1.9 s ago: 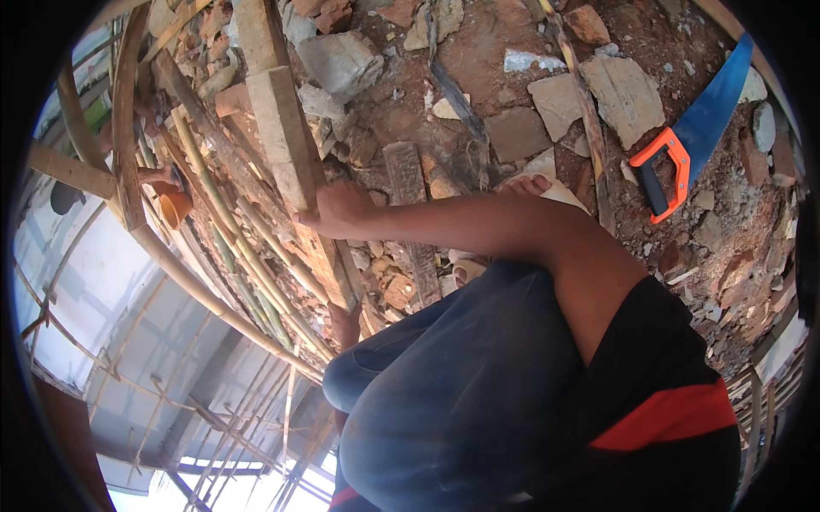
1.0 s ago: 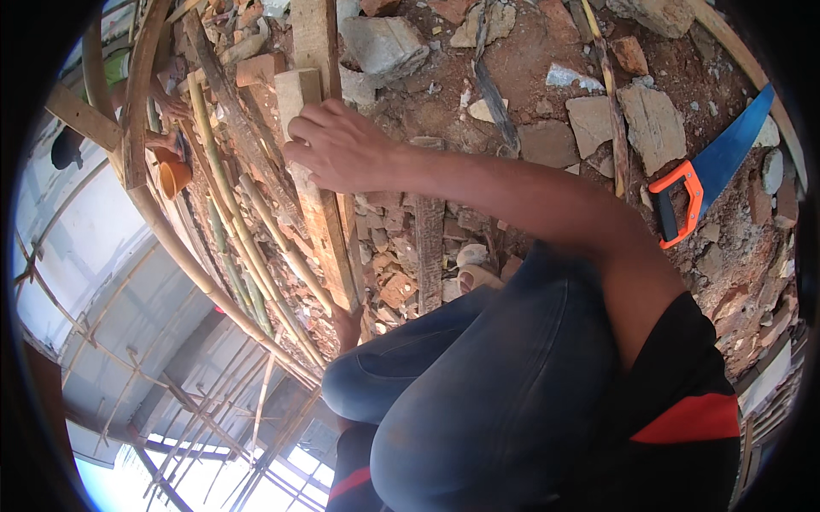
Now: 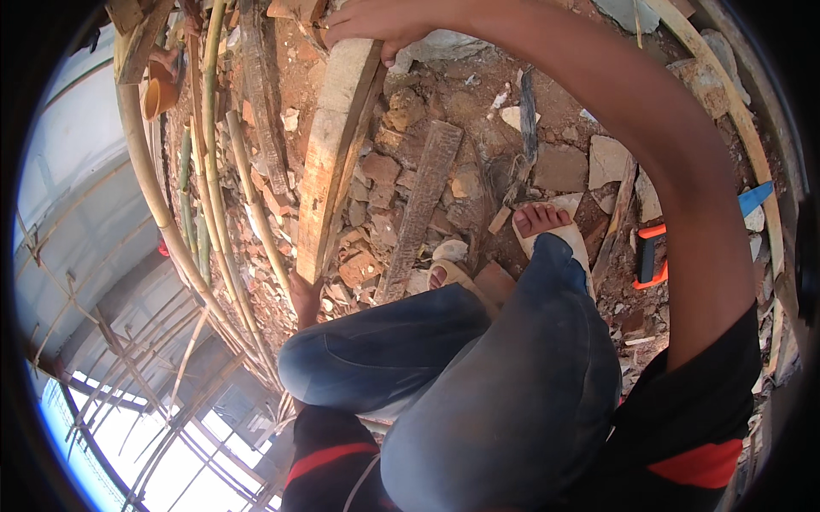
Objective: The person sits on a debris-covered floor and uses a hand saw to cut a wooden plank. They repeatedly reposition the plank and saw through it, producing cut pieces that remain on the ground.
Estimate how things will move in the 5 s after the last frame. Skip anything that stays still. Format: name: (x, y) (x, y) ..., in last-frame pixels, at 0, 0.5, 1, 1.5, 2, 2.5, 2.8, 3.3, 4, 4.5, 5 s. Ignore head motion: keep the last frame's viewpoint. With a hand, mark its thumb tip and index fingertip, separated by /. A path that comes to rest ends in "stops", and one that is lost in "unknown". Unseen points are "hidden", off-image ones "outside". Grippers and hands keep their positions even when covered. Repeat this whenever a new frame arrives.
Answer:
short wooden plank: (328, 147) (330, 161) (334, 192) (335, 203) (335, 213) (332, 228) (333, 222) (350, 170) (388, 67) (359, 129) (356, 153)
left hand: (323, 278)/(299, 270) (324, 283)/(301, 274) (329, 284)/(301, 276) (329, 275)/(310, 273) (333, 275)/(311, 271) (339, 277)/(315, 270) (339, 279)/(315, 273) (341, 268)/(316, 261) (362, 216)/(331, 200) (359, 225)/(319, 200) (345, 252)/(314, 241)
right hand: (384, 54)/(337, 40) (377, 76)/(330, 72) (405, 62)/(343, 56) (427, 36)/(369, 28) (431, 37)/(369, 28) (420, 53)/(365, 40) (422, 56)/(368, 45) (453, 11)/outside outside outside outside

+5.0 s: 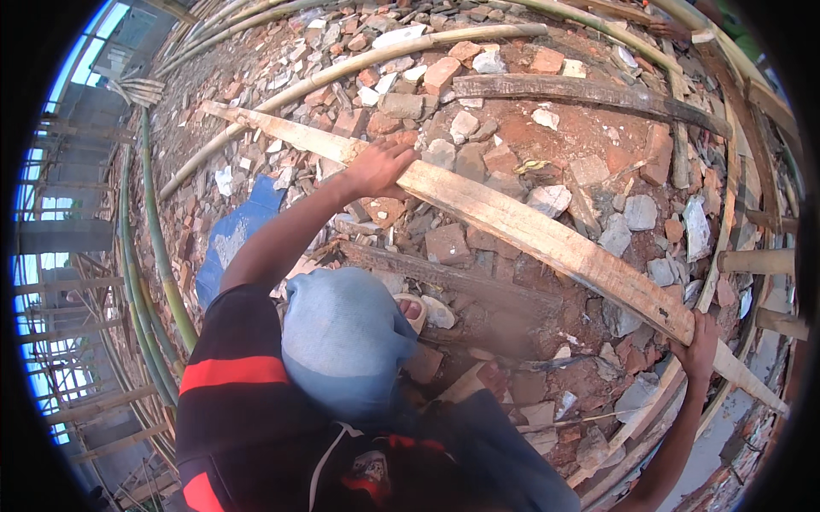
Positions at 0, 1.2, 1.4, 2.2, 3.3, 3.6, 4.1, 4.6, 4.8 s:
short wooden plank: (538, 234) (597, 267) (592, 249) (590, 233) (630, 265) (632, 259) (651, 265) (649, 269) (651, 289)
left hand: (400, 196)/(410, 157) (494, 202)/(516, 165) (496, 203)/(524, 163) (456, 180)/(468, 142) (491, 198)/(506, 158) (493, 201)/(509, 154) (477, 194)/(485, 153) (481, 155)/(492, 136) (537, 196)/(557, 160)
right hand: (674, 339)/(694, 307) (711, 353)/(730, 326) (702, 337)/(727, 299) (681, 316)/(698, 286) (614, 404)/(640, 390) (524, 434)/(537, 433) (506, 463)/(515, 467) (669, 401)/(666, 398) (723, 369)/(710, 374)

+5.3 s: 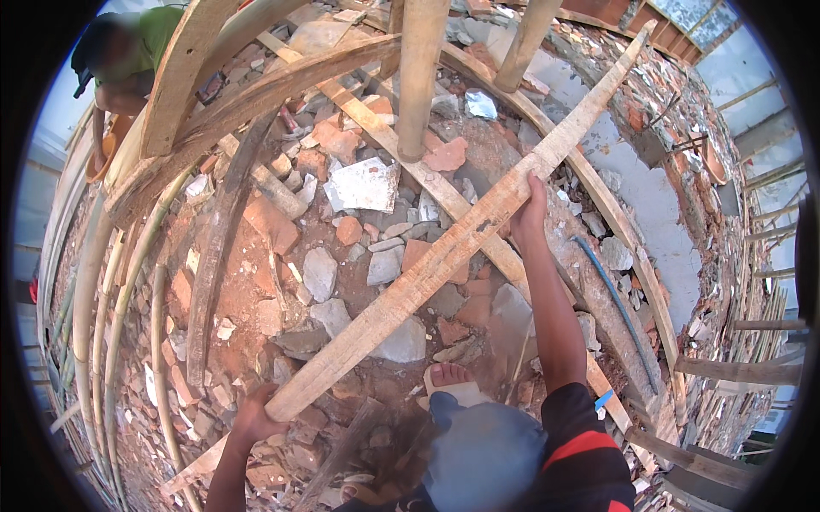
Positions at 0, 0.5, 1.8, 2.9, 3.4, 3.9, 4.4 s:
hand saw with orange handle: (602, 401) (602, 401) (602, 401) (602, 401) (602, 401) (573, 405) (737, 416)
long wooden plank: (404, 307) (404, 307) (404, 307) (404, 307) (404, 307) (404, 307) (331, 301)
short wooden plank: (416, 284) (429, 286) (448, 272) (436, 264) (421, 265) (444, 273) (427, 290)
left hand: (287, 425)/(275, 388) (285, 437)/(277, 404) (374, 364)/(355, 343) (330, 382)/(299, 340) (320, 360)/(293, 331) (322, 369)/(291, 329) (299, 365)/(290, 344)
right hand: (527, 173)/(528, 169) (547, 181)/(527, 172) (500, 208)/(504, 208) (531, 377)/(563, 348) (556, 471)/(570, 462) (523, 440)/(539, 434) outside

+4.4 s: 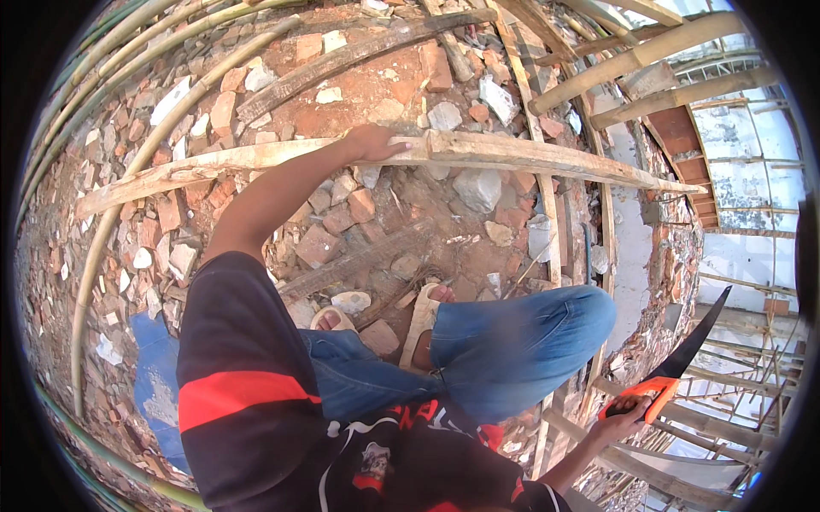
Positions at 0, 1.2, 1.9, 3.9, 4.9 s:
hand saw with orange handle: (673, 365) (449, 208) (443, 203) (447, 177) (445, 175)
long wooden plank: (397, 151) (344, 143) (344, 151) (336, 151) (334, 149)
right hand: (641, 397)/(628, 403) (438, 266)/(436, 275) (431, 252)/(429, 262) (443, 224)/(446, 231) (436, 220)/(438, 223)

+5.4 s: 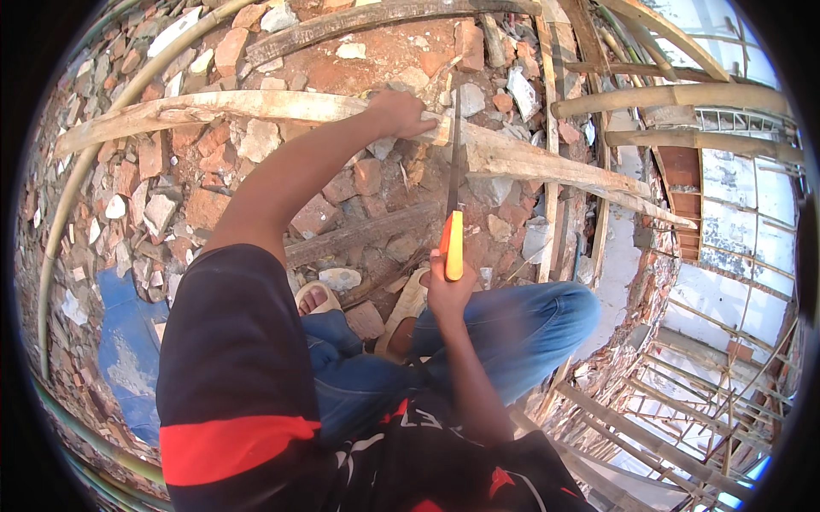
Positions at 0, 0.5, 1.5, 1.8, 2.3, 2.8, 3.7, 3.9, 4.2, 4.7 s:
hand saw with orange handle: (454, 198) (534, 163) (481, 63) (512, 74) (522, 114) (530, 194) (484, 171) (467, 176) (473, 185) (471, 189)
long wooden plank: (365, 113) (536, 170) (536, 170) (536, 170) (536, 170) (536, 170) (429, 130) (402, 120) (399, 118) (389, 115)
short wooden plank: (564, 170) (564, 170) (580, 217) (618, 303) (580, 329) (583, 257) stops
left hand: (433, 121)/(414, 110) (497, 200)/(502, 190) (459, 119)/(464, 116) (485, 140)/(485, 138) (493, 199)/(491, 191) (532, 283)/(510, 255) (438, 137)/(433, 120) (430, 127)/(433, 103) (445, 131)/(449, 114) (447, 122)/(432, 115)
right hand: (434, 249)/(434, 265) (490, 219)/(512, 208) (578, 224)/(566, 217) (619, 339)/(602, 327) (515, 403)/(517, 395) (540, 364)/(542, 363) (509, 230)/(492, 233) (485, 224)/(469, 234) (486, 238)/(474, 249) (479, 227)/(469, 245)

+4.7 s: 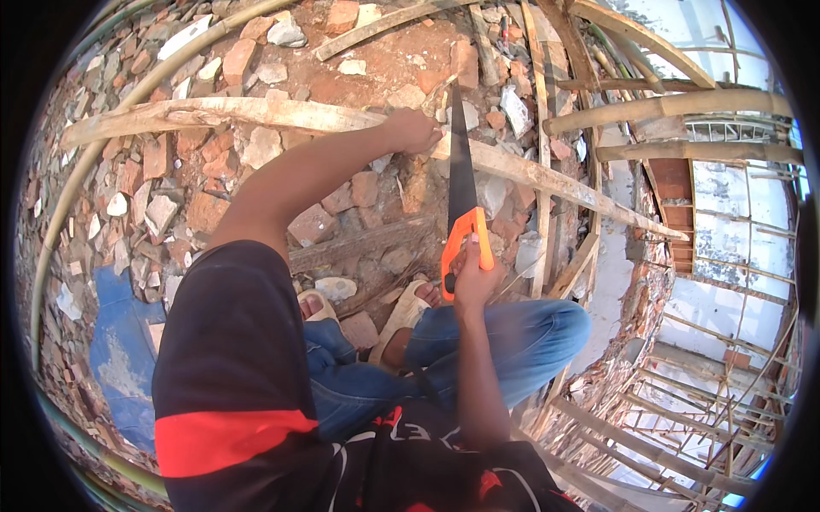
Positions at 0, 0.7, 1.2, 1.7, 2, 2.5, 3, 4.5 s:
hand saw with orange handle: (463, 198) (457, 185) (464, 211) (465, 154) (455, 218) (461, 144) (458, 183) (461, 160)
long wooden plank: (384, 128) (363, 124) (370, 125) (382, 129) (378, 126) (377, 128) (373, 129) (382, 128)
left hand: (440, 135)/(425, 130) (434, 123)/(410, 131) (438, 130)/(419, 137) (443, 128)/(421, 137) (441, 126)/(418, 137) (439, 126)/(420, 137) (429, 123)/(409, 134) (432, 124)/(414, 134)
right hand: (471, 235)/(461, 252) (464, 226)/(457, 240) (468, 260)/(461, 266) (466, 191)/(461, 201) (455, 268)/(449, 279) (464, 186)/(458, 196) (463, 229)/(460, 240) (464, 213)/(458, 224)

